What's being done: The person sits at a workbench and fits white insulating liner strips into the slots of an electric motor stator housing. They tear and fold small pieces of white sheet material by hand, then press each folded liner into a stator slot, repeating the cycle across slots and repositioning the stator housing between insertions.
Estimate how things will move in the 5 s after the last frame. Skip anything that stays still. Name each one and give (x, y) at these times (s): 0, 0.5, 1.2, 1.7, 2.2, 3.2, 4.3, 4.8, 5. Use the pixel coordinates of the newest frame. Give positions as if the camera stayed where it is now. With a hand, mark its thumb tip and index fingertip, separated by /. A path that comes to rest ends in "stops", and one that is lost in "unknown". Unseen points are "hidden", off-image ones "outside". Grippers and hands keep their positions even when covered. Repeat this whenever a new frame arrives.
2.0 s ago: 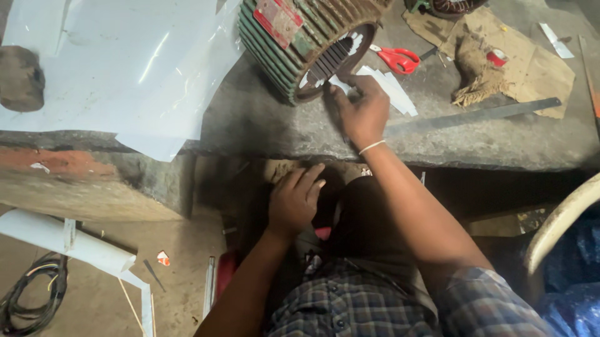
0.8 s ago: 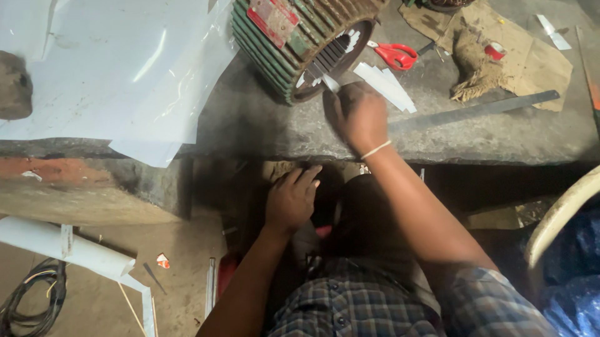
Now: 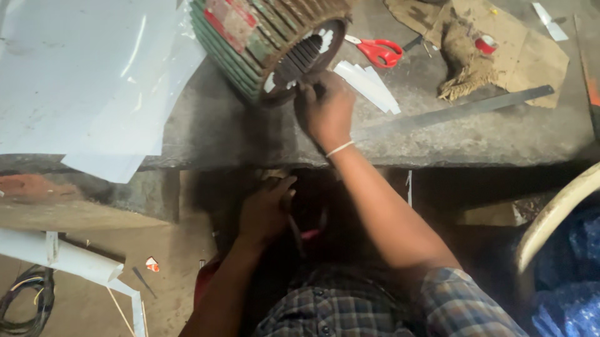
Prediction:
folded white liner strip: (299, 81) (296, 77) (281, 87) (281, 87) (281, 88) (281, 86) hidden hidden hidden
white liner strip: hidden hidden hidden hidden hidden hidden (390, 91) (329, 240) (327, 250)
left hand: (292, 194)/(293, 179) (257, 177)/(255, 171) (217, 11)/(219, 13) (222, 11)/(224, 11) (215, 15)/(219, 13) (214, 12)/(219, 6) (302, 213)/(301, 200) (319, 227)/(320, 209) (320, 225)/(319, 213)
right hand: (306, 86)/(306, 83) (309, 81)/(314, 74) (306, 90)/(300, 81) (308, 91)/(307, 86) (303, 92)/(299, 80) (307, 86)/(305, 77) (392, 84)/(398, 88) (330, 221)/(328, 205) (330, 224)/(329, 217)

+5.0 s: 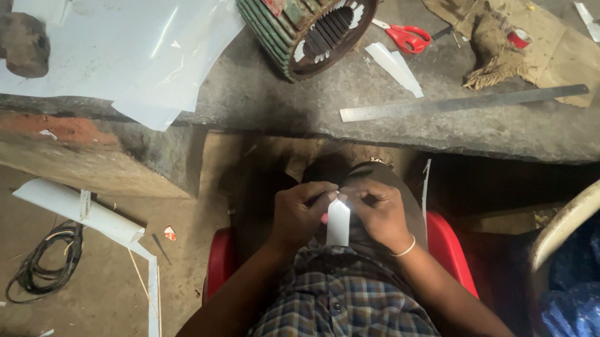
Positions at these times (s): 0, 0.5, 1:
left hand: (334, 195)/(334, 184) (340, 203)/(340, 195) (342, 203)/(342, 197)

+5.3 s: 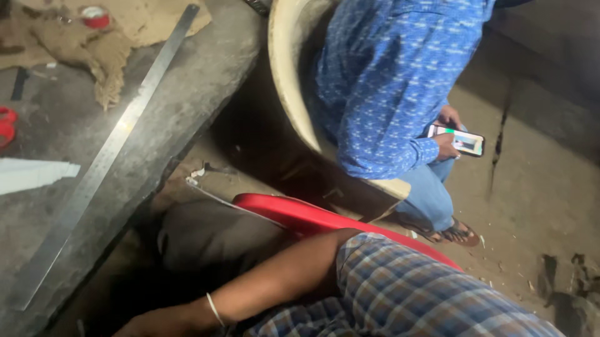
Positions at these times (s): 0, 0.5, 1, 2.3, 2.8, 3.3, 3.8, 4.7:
white liner strip: hidden (94, 331) outside outside outside outside outside outside
long steel ruler: (110, 152) (110, 152) (110, 152) (110, 152) (110, 152) (110, 152) (110, 152) (107, 124)
left hand: (160, 319)/(157, 311) outside (158, 334)/(142, 320) outside outside outside outside (21, 312)/(8, 309)
right hand: outside (135, 314)/(113, 283) (161, 336)/(117, 315) (153, 311)/(148, 308) (143, 313)/(142, 310) (143, 318)/(142, 315) (133, 310)/(136, 311) (51, 248)/(0, 230)

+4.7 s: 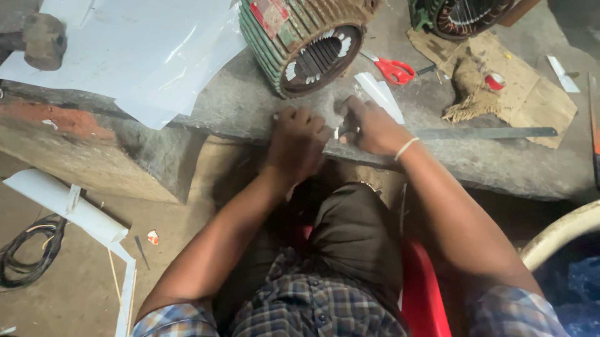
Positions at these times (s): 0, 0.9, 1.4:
long steel ruler: (446, 133) (437, 127) (440, 123)
left hand: (320, 146)/(322, 140) (323, 148)/(333, 129) (320, 147)/(323, 127)
right hand: (345, 140)/(348, 113) (341, 120)/(335, 106) (339, 119)/(332, 107)

